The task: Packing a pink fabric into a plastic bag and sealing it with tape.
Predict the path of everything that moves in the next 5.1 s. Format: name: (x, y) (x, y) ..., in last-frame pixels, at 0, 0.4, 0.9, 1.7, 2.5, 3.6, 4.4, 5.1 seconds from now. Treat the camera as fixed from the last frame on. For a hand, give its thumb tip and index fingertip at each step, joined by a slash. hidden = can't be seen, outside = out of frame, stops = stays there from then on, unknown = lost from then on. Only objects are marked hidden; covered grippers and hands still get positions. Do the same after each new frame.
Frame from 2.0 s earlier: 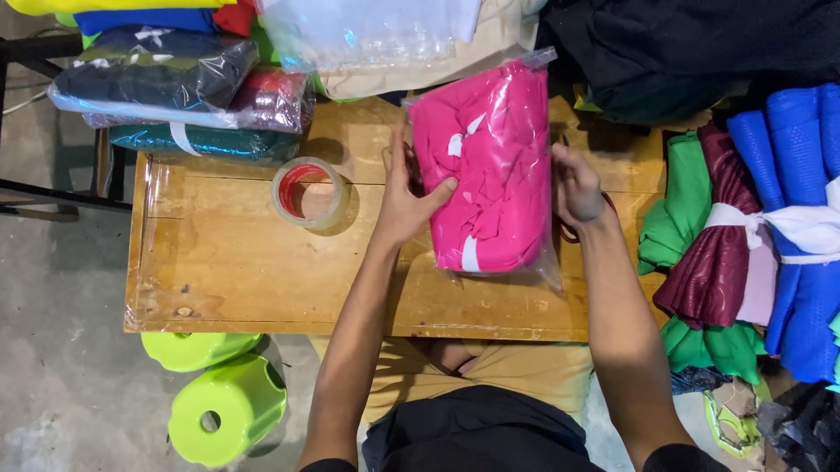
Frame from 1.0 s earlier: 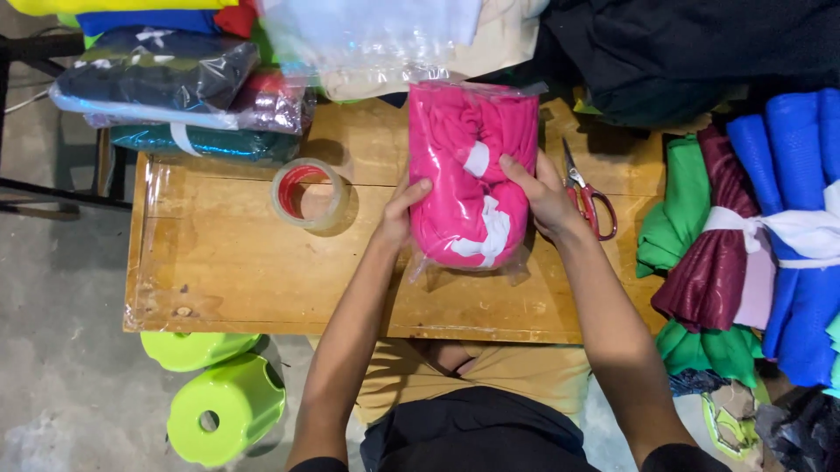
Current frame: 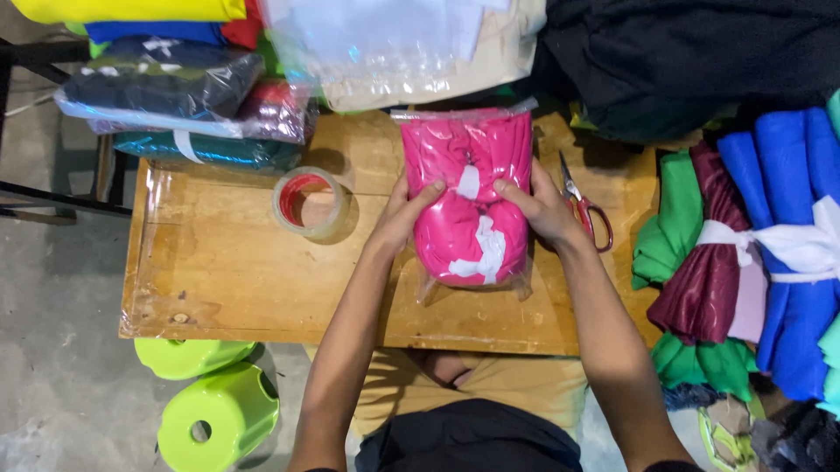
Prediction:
pink fabric in clear plastic bag: (469, 197) (469, 195) (471, 189) (460, 225) (460, 199) (483, 218) (458, 202) (462, 193)
left hand: (447, 185)/(432, 160) (451, 188)/(440, 158) (421, 172)/(401, 133) (437, 185)/(435, 151) (431, 183)/(420, 148) (443, 192)/(452, 162) (433, 185)/(433, 167) (444, 186)/(436, 165)
right hand: (487, 187)/(486, 159) (488, 186)/(488, 159) (532, 173)/(517, 143) (476, 215)/(501, 149) (515, 197)/(509, 155) (512, 181)/(498, 156) (518, 162)/(498, 174) (479, 201)/(477, 165)

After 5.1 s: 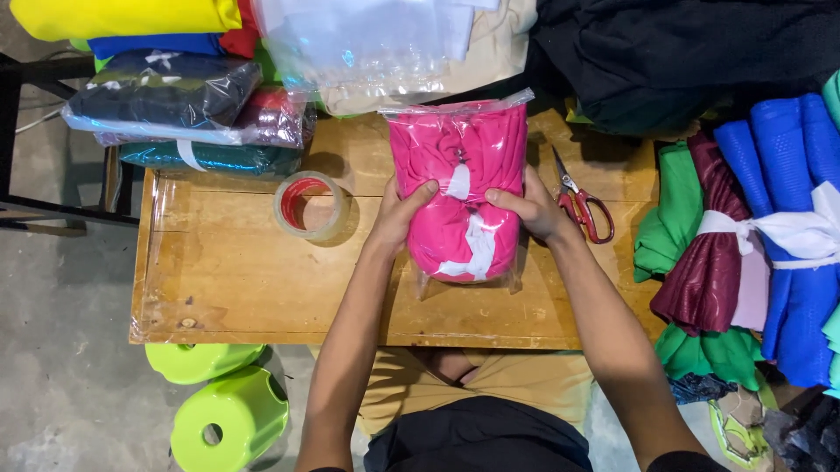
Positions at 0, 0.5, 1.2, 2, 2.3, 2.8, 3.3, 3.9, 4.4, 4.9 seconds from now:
pink fabric in clear plastic bag: (461, 191) (462, 192) (474, 188) (451, 194) (447, 183) (464, 201) (490, 210) (479, 209) (461, 203) (454, 198)
left hand: (443, 185)/(434, 165) (446, 184)/(436, 168) (424, 170)/(421, 138) (392, 164)/(413, 158) (424, 182)/(417, 164) (430, 192)/(413, 149) (454, 186)/(455, 163) (370, 192)/(435, 153) (447, 199)/(431, 165) (442, 191)/(424, 173)
right hand: (477, 199)/(475, 164) (477, 197)/(472, 166) (507, 192)/(502, 149) (503, 167)/(490, 144) (526, 150)/(499, 154) (495, 191)/(495, 165) (508, 208)/(499, 156) (502, 179)/(496, 139) (523, 160)/(523, 139) (474, 206)/(487, 139)

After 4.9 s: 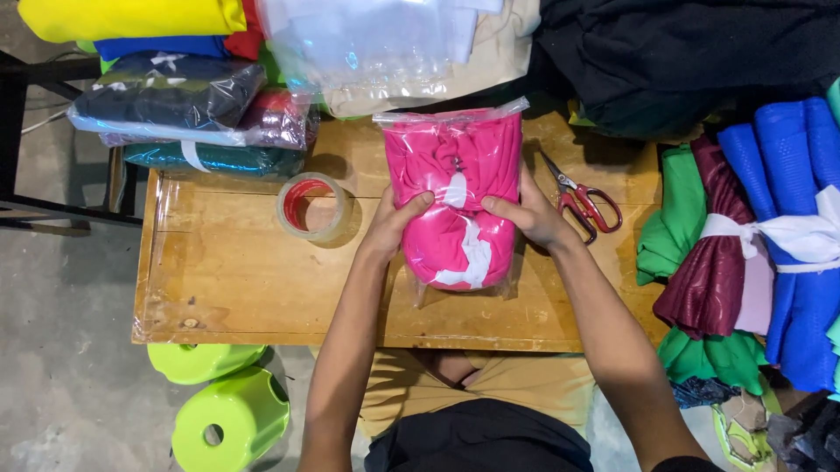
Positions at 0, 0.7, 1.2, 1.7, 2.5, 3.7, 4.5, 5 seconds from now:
pink fabric in clear plastic bag: (455, 201) (455, 200) (455, 200) (456, 201) (445, 252) (457, 268) stops
roll of clear tape: (314, 207) (314, 207) (314, 207) (314, 207) (314, 207) (344, 178) (374, 146) (374, 146)
red-handled scissors: (576, 195) (576, 195) (576, 195) (576, 195) (576, 195) (576, 195) (567, 195) (530, 162)
left hand: (443, 193)/(426, 175) (431, 187)/(425, 169) (444, 196)/(434, 175) (439, 196)/(429, 174) (434, 272)/(380, 247) (362, 217)/(344, 198) (379, 214)/(368, 178) (382, 217)/(383, 187)
right hand: (475, 209)/(488, 142) (478, 204)/(487, 145) (474, 197)/(484, 140) (477, 198)/(490, 144) (512, 292)/(529, 242) (520, 282)/(527, 222) (547, 232)/(580, 191) (528, 204)/(543, 141)

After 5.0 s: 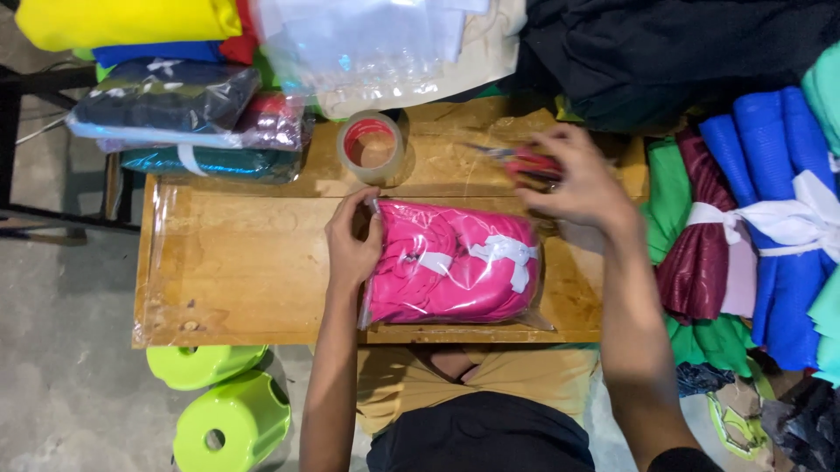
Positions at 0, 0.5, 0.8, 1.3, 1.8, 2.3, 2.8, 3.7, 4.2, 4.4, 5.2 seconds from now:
pink fabric in clear plastic bag: (451, 262) (450, 262) (449, 262) (447, 262) (447, 263) (450, 265) (421, 266) (355, 270) (317, 272) (296, 270) (250, 262)
red-handled scissors: (520, 160) (379, 147) (365, 143) stops
left hand: (379, 217)/(379, 188) (377, 217)/(379, 190) (376, 217)/(377, 190) (374, 212)/(371, 185) (376, 223)/(375, 215) (454, 306)/(440, 252) (423, 305)/(407, 254) (374, 295)/(363, 246) (370, 285)/(342, 242) (349, 281)/(323, 239) (299, 271)/(274, 233)
right hand: (519, 200)/(533, 139) (390, 184)/(384, 126) (382, 181)/(373, 122) (493, 245)/(505, 183) (500, 276)/(515, 222) (503, 276)/(515, 223) (470, 268)/(481, 215) (400, 267)/(409, 216) (357, 267)/(366, 214) (336, 265)/(348, 211) (286, 261)/(300, 205)

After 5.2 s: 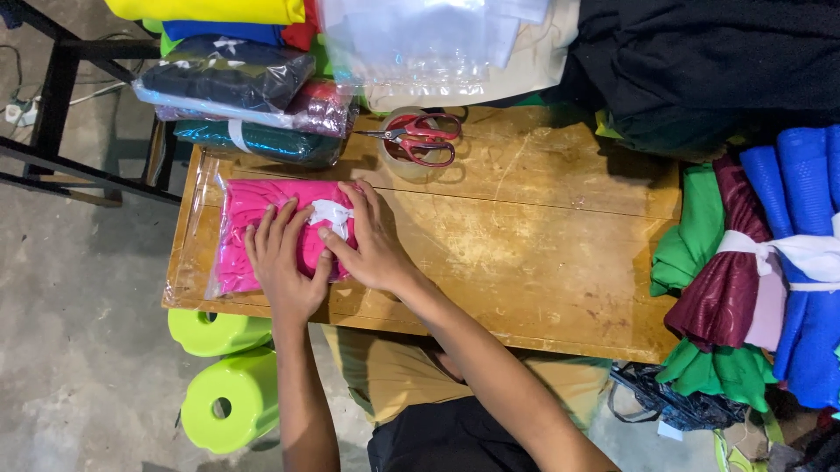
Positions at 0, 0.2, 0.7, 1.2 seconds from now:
pink fabric in clear plastic bag: (289, 235) (284, 234) (283, 232) (266, 227)
left hand: (332, 249)/(314, 210) (328, 247)/(311, 208) (326, 247)/(309, 208) (306, 239)/(291, 202)

